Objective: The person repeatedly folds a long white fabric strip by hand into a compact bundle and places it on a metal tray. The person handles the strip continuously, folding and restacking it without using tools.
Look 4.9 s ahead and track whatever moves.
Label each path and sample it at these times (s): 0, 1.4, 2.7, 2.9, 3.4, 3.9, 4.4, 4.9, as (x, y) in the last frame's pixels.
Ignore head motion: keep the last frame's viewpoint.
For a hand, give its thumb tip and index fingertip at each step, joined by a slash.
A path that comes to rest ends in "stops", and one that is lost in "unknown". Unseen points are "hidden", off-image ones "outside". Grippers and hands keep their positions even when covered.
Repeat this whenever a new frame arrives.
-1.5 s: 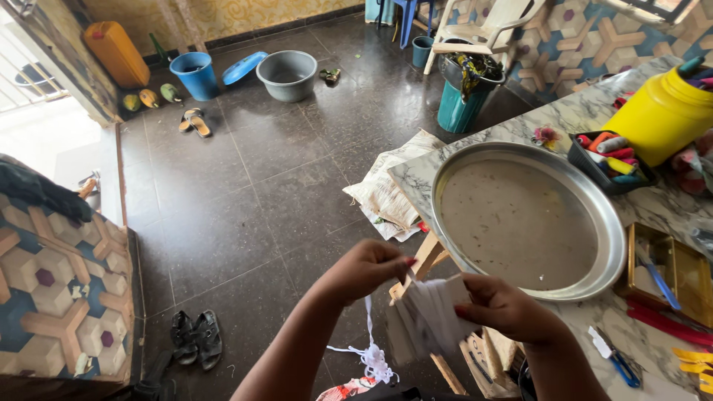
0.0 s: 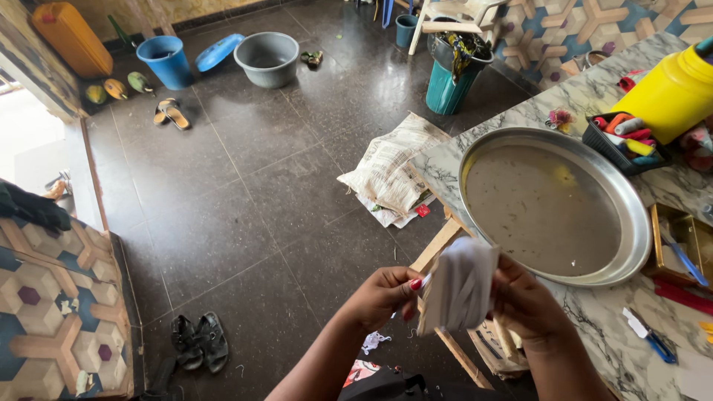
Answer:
card wound with white fabric strip: (460, 286) (456, 237) (499, 225) (463, 263) (533, 237) (529, 218) (524, 235) (522, 244)
long tangled white fabric strip: (373, 341) (374, 338) (408, 351) (401, 336) (400, 322) (418, 315) (435, 314) (458, 295)
left hand: (414, 280)/(419, 293) (409, 261)/(419, 276) (441, 289)/(451, 300) (443, 264)/(444, 272) (427, 286)/(421, 288) (440, 256)/(451, 263) (462, 261)/(474, 259) (454, 249)/(461, 252)
right hand: (490, 279)/(469, 257) (481, 253)/(483, 244) (519, 246)/(520, 236) (490, 271)/(489, 271) (562, 239)/(538, 234) (553, 232)/(550, 221) (553, 246)/(570, 231) (466, 302)/(481, 304)

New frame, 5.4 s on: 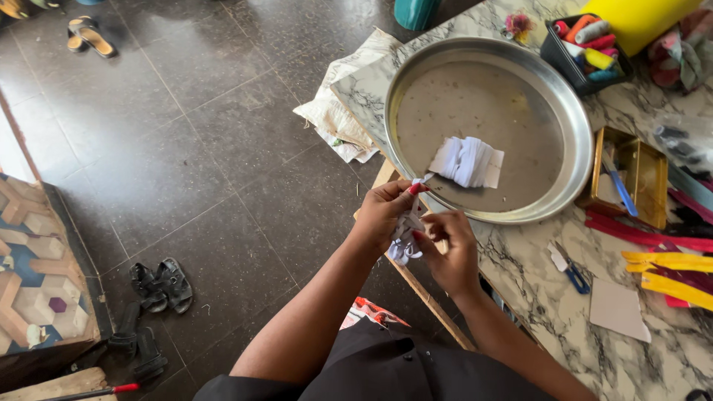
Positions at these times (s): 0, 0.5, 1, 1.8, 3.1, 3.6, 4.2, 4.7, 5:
long tangled white fabric strip: (407, 232) (422, 248) (403, 237) (375, 235) (320, 200) (324, 167) (326, 165) (326, 174) (316, 212)
left hand: (415, 188)/(423, 190) (407, 189)/(414, 189) (394, 248)/(394, 245) (340, 225)/(345, 228) (278, 266)/(281, 262) (193, 232)/(200, 238) (178, 251)/(182, 249) (178, 203)/(186, 216) (216, 195)/(228, 209)
right hand: (418, 233)/(430, 218) (470, 236)/(459, 230) (435, 218)/(417, 213) (429, 228)/(411, 227) (408, 143)/(384, 140) (448, 113)/(429, 118) (472, 107)/(449, 108) (458, 113)/(433, 116) (396, 154)/(371, 163)

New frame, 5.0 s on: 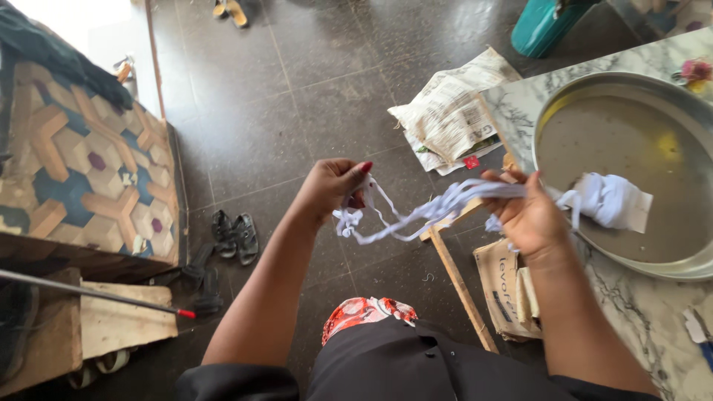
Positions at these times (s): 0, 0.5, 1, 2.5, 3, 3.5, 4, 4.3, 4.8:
long tangled white fabric strip: (446, 205) (449, 234) (448, 241) (472, 210) (442, 205) (422, 203) (442, 203) (449, 202) (457, 246)
left hand: (366, 165)/(368, 180) (439, 200)/(448, 197) (375, 165)/(380, 151) (408, 202)/(414, 209) (400, 153)/(400, 174) (464, 136)/(462, 162) (316, 127)/(331, 130) (159, 134)/(182, 145) (442, 249)/(433, 217)
right hand: (540, 171)/(510, 173) (472, 199)/(450, 196) (493, 199)/(479, 205) (596, 153)/(568, 156) (570, 169)/(550, 178) (456, 228)/(459, 225) (469, 199)/(461, 204) (552, 209)/(549, 222) (527, 208)/(508, 222)

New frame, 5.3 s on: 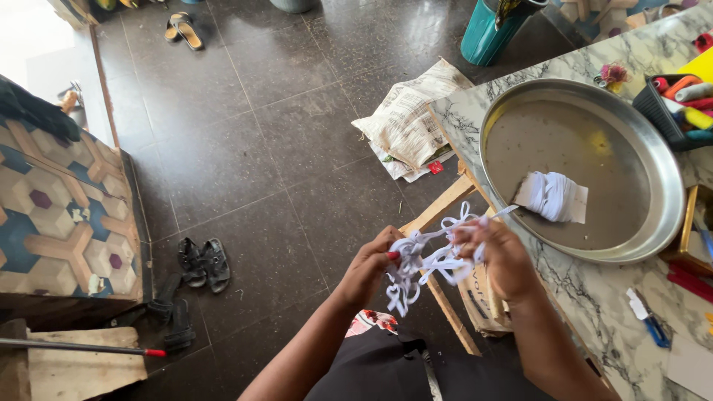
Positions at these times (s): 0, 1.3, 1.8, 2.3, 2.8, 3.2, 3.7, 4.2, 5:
long tangled white fabric strip: (426, 260) (418, 242) (429, 262) (438, 248) (435, 240) (446, 247) (427, 242) (439, 240) (440, 240)
left hand: (395, 258)/(403, 263) (368, 226)/(374, 236) (422, 275)/(416, 271) (358, 194)/(358, 199) (370, 256)/(356, 232) (331, 189)/(339, 191) (433, 268)/(419, 229) (427, 232)/(438, 235) (399, 239)/(421, 232)
right hand: (472, 226)/(455, 231) (461, 239)/(459, 233) (446, 264)/(448, 262) (456, 255)/(461, 261) (514, 217)/(504, 231) (482, 226)/(484, 236) (480, 220)/(454, 221) (445, 251)/(443, 238) (457, 248)/(476, 222)

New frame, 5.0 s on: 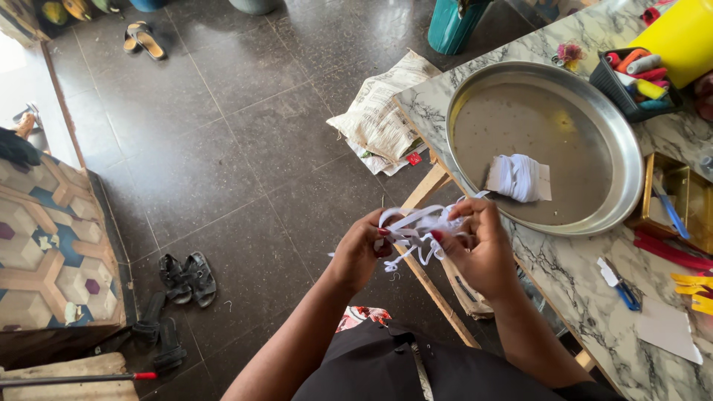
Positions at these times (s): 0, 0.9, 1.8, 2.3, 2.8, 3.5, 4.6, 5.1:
long tangled white fabric strip: (419, 231) (403, 239) (394, 235) (397, 234) (409, 223) (423, 234) (382, 233) (440, 227)
left hand: (378, 233)/(400, 225) (383, 215)/(393, 216) (355, 204)/(363, 215) (345, 196)/(353, 207) (302, 191)/(318, 192) (293, 166)/(305, 172) (310, 157)/(318, 153) (346, 220)/(334, 185)
right hand: (435, 237)/(452, 210) (426, 236)/(429, 222) (412, 234)/(417, 230) (430, 229)/(422, 219) (592, 261)/(546, 227) (518, 296)/(517, 295) (405, 222)/(406, 222) (536, 195)/(515, 181)

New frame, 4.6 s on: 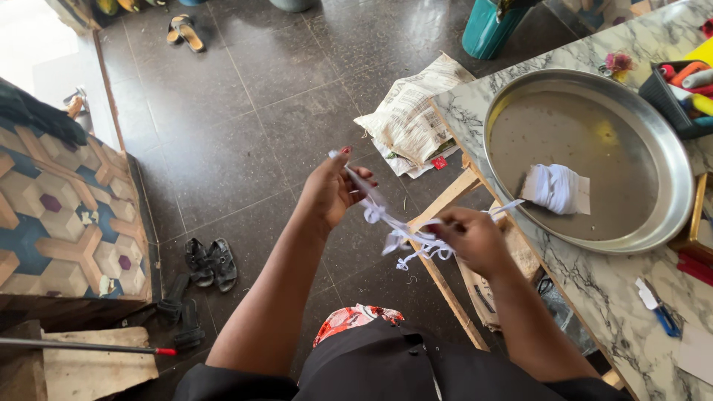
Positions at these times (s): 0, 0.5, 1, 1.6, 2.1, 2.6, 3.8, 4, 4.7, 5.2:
long tangled white fabric strip: (410, 235) (470, 233) (450, 231) (453, 233) (451, 239) (422, 237) (396, 262) (392, 251) (397, 256) (406, 244)
left hand: (343, 155)/(350, 152) (372, 220)/(362, 184) (326, 185)/(324, 178) (333, 199)/(336, 216) (431, 191)/(439, 194) (213, 139)/(251, 175) outside/(86, 260) outside/(61, 278) (189, 264)/(160, 226) (217, 204)/(233, 205)
right hand: (434, 226)/(435, 226) (581, 205)/(557, 190) (573, 179)/(571, 179) (583, 166)/(592, 169) (475, 202)/(473, 198) (543, 230)/(537, 214) (415, 267)/(405, 234) (343, 295)/(330, 243) (365, 222)/(365, 229) (421, 239)/(421, 230)

